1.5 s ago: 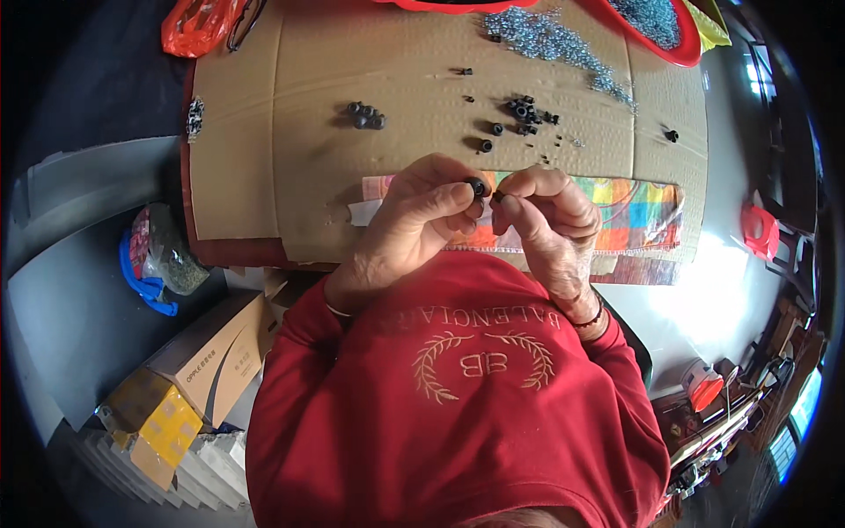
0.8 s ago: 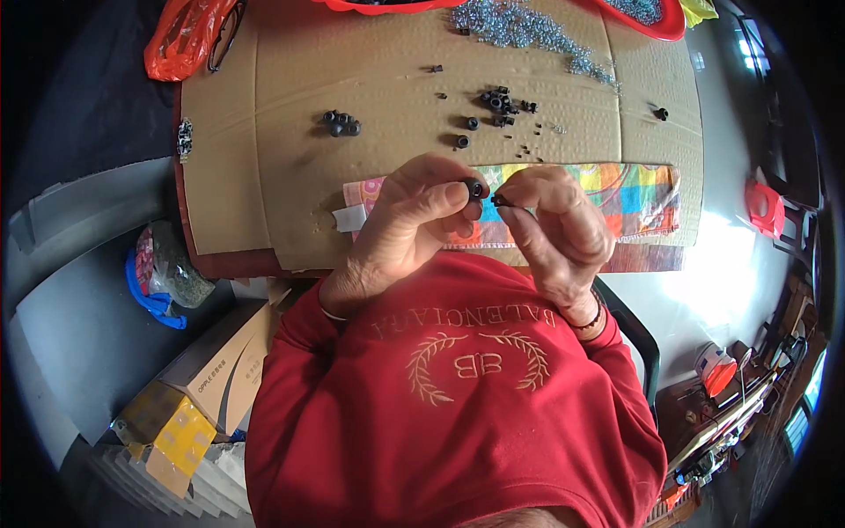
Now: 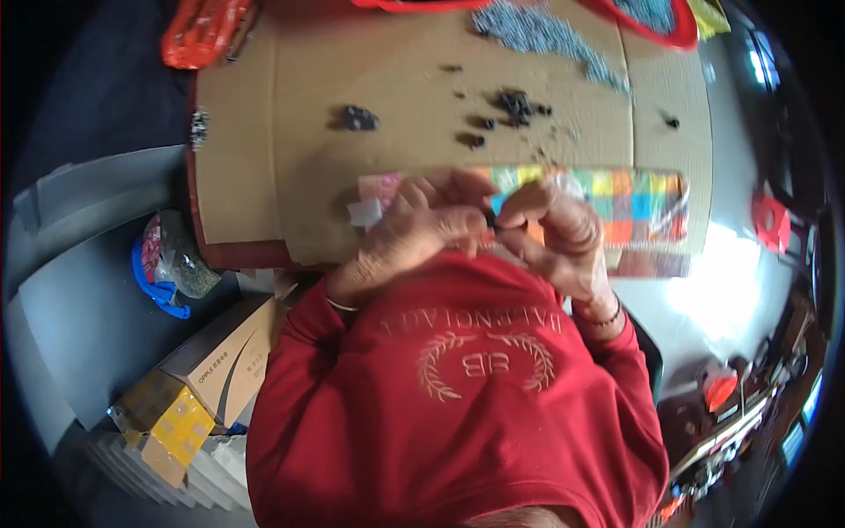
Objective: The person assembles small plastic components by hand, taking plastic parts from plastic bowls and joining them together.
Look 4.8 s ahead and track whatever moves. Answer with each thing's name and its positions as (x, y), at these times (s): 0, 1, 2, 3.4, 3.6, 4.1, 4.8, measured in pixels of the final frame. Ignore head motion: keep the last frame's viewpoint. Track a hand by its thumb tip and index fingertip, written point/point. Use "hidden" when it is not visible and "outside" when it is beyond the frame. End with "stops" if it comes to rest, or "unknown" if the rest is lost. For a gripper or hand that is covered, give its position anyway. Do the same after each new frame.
black plastic ball shell: (487, 218) hidden (438, 180) (375, 129) stops
black plastic ball shell: (477, 141) (477, 141) (477, 141) (501, 129) (494, 125) (477, 156) (504, 173)
left hand: (478, 217)/(489, 191) (472, 271)/(485, 236) (436, 191)/(433, 171) (496, 142)/(497, 118) (485, 138)/(485, 123) (449, 155)/(468, 139) (481, 174)/(494, 158)
right hand: (502, 240)/(506, 223) (475, 282)/(465, 261) (502, 226)/(507, 191) (618, 136)/(621, 126) (616, 140)/(616, 127) (599, 158)/(600, 142) (528, 205)/(540, 199)

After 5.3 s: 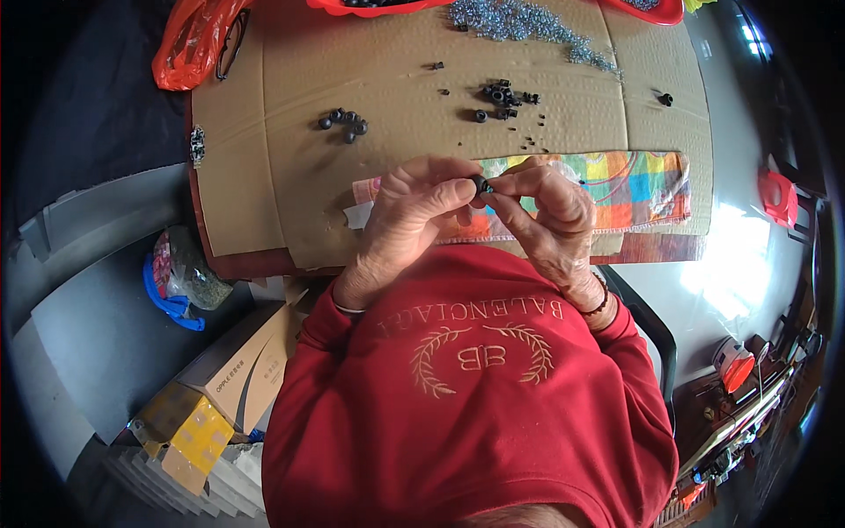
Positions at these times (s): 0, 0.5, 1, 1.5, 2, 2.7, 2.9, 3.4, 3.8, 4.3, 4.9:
black plastic ball shell: (479, 185) (478, 249) (465, 222) (442, 217) (471, 217) (486, 212) (485, 209) (499, 219) (478, 234) (465, 274) (453, 268)
small black plastic plunger: hidden hidden hidden (505, 126) (525, 183) (508, 211) (502, 213) (509, 220) (486, 236) hidden hidden
left hand: (462, 185)/(470, 170) (469, 258)/(479, 248) (452, 223)/(461, 208) (429, 218)/(443, 204) (455, 215)/(468, 199) (464, 204)/(480, 196) (466, 206)/(480, 197) (481, 213)/(492, 202) (462, 229)/(470, 207) (463, 273)/(462, 223) (429, 333)/(437, 284)
right hand: (494, 204)/(499, 193) (485, 270)/(494, 250) (545, 141)/(542, 130) (510, 131)/(506, 115) (532, 189)/(526, 176) (511, 224)/(516, 214) (507, 225)/(515, 212) (511, 228)/(521, 215) (491, 255)/(490, 231) (475, 297)/(461, 267) (441, 334)/(427, 321)

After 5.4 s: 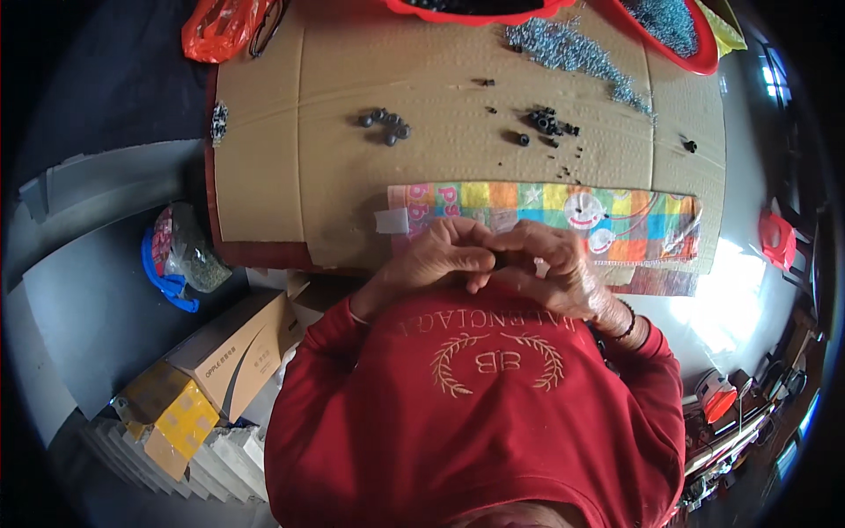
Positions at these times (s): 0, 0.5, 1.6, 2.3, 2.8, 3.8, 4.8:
black plastic ball shell: (499, 259) hidden (499, 225) (482, 253) (367, 147) (394, 141) (394, 141)
left hand: (490, 257)/(495, 252) (475, 336)/(478, 320) (494, 228)/(497, 221) (467, 253)/(477, 251) (365, 161)/(355, 157) (435, 191)/(431, 179) (542, 214)/(544, 209)
right hand: (503, 276)/(491, 247) (489, 340)/(491, 324) (514, 236)/(515, 222) (482, 273)/(479, 252) (514, 232)/(512, 222) (679, 129)/(696, 108) (643, 162)/(645, 143)

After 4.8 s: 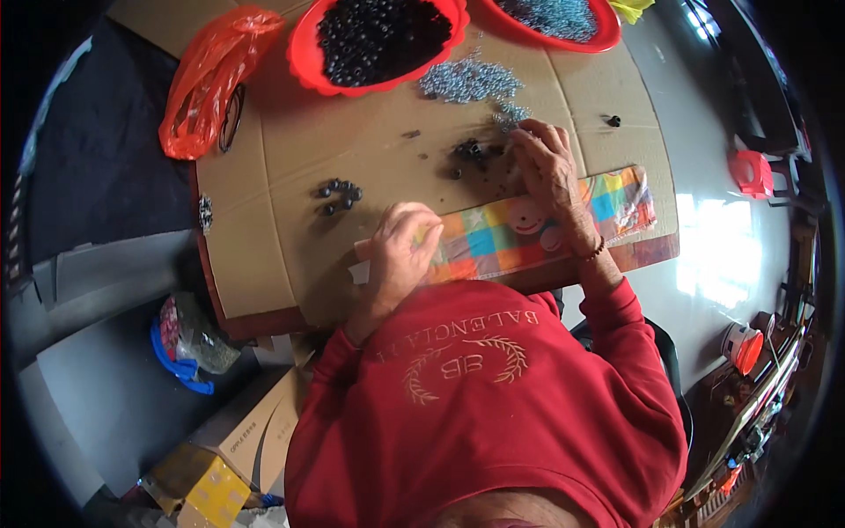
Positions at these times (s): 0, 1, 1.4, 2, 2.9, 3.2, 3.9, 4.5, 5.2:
black plastic ball shell: hidden (431, 213) (438, 221) (421, 217) (434, 216) (442, 219) (441, 216) (444, 233) (439, 233)
small black plastic plunger: hidden hidden (475, 174) (472, 193) hidden hidden hidden hidden hidden
small metal spring: hidden hidden hidden hidden hidden hidden (455, 206) (430, 229) hidden
left hand: (437, 229)/(433, 224) (427, 215)/(429, 200) (424, 232)/(427, 218) (406, 219)/(411, 205) (439, 207)/(439, 194) (441, 213)/(441, 200) (414, 221)/(418, 205) (410, 230)/(418, 219) (409, 233)/(416, 219)
right hand: (524, 149)/(517, 131) (488, 167)/(490, 152) (477, 177)/(476, 170) (479, 199)/(473, 188) (522, 142)/(524, 134) (503, 137)/(505, 127) (459, 211)/(459, 207) (436, 236)/(439, 230) (485, 194)/(482, 183)

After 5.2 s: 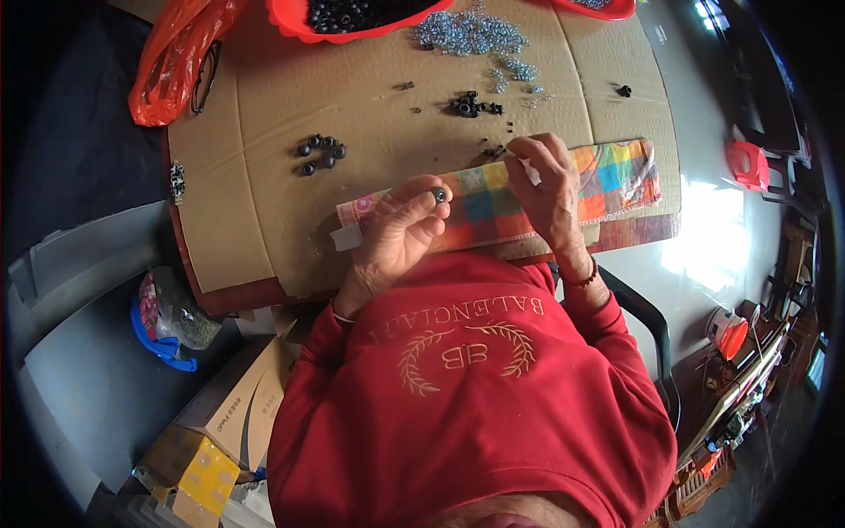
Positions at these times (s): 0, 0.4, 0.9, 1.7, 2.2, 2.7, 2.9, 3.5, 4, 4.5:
black plastic ball shell: (438, 195) (439, 198) (440, 185) (483, 202) (474, 199) (440, 233) (429, 292) (387, 228) (315, 168) (312, 182)
small black plastic plunger: hidden (489, 143) (497, 177) (509, 211) (489, 202) hidden hidden hidden hidden hidden
left hand: (424, 200)/(433, 182) (423, 200)/(431, 184) (419, 188)/(430, 171) (475, 205)/(483, 191) (465, 200)/(468, 186) (429, 235)/(429, 197) (408, 298)/(414, 247) (370, 242)/(363, 223) (326, 170)/(312, 161) (408, 174)/(402, 161)
right hand: (516, 159)/(514, 146) (496, 147)/(491, 135) (504, 182)/(499, 172) (511, 219)/(526, 209) (494, 207)/(504, 196) (446, 251)/(429, 217) (430, 320)/(416, 292) (416, 259)/(411, 233) (566, 100)/(564, 89) (554, 115)/(550, 99)

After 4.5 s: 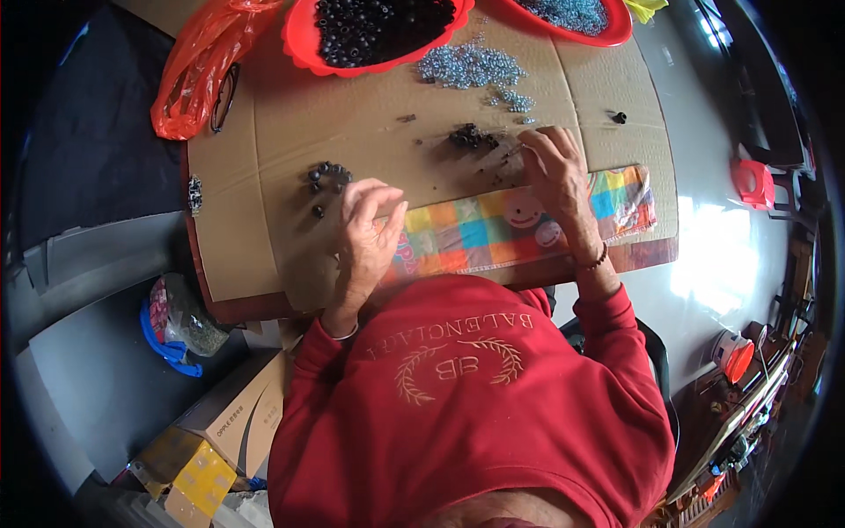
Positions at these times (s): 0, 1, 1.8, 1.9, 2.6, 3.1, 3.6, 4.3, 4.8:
black plastic ball shell: (462, 139) hidden (435, 176) (432, 187) (447, 208) (449, 213) (441, 235) (447, 242) (427, 226)
small black plastic plunger: hidden hidden hidden hidden (437, 145) (437, 145) (437, 145) (444, 148) (449, 204)
left hand: (400, 206)/(394, 195) (466, 154)/(464, 135) (429, 178)/(429, 164) (417, 192)/(420, 176) (424, 217)/(432, 195) (432, 216)/(442, 200) (424, 239)/(434, 227) (420, 249)/(430, 236) (400, 228)/(410, 218)
right hand: (530, 150)/(525, 136) (536, 167)/(536, 157) (507, 136)/(510, 131) (502, 147)/(502, 141) (466, 221)/(469, 212) (465, 221)/(468, 220) (436, 246)/(440, 233) (455, 150)/(452, 143) (457, 210)/(457, 198)

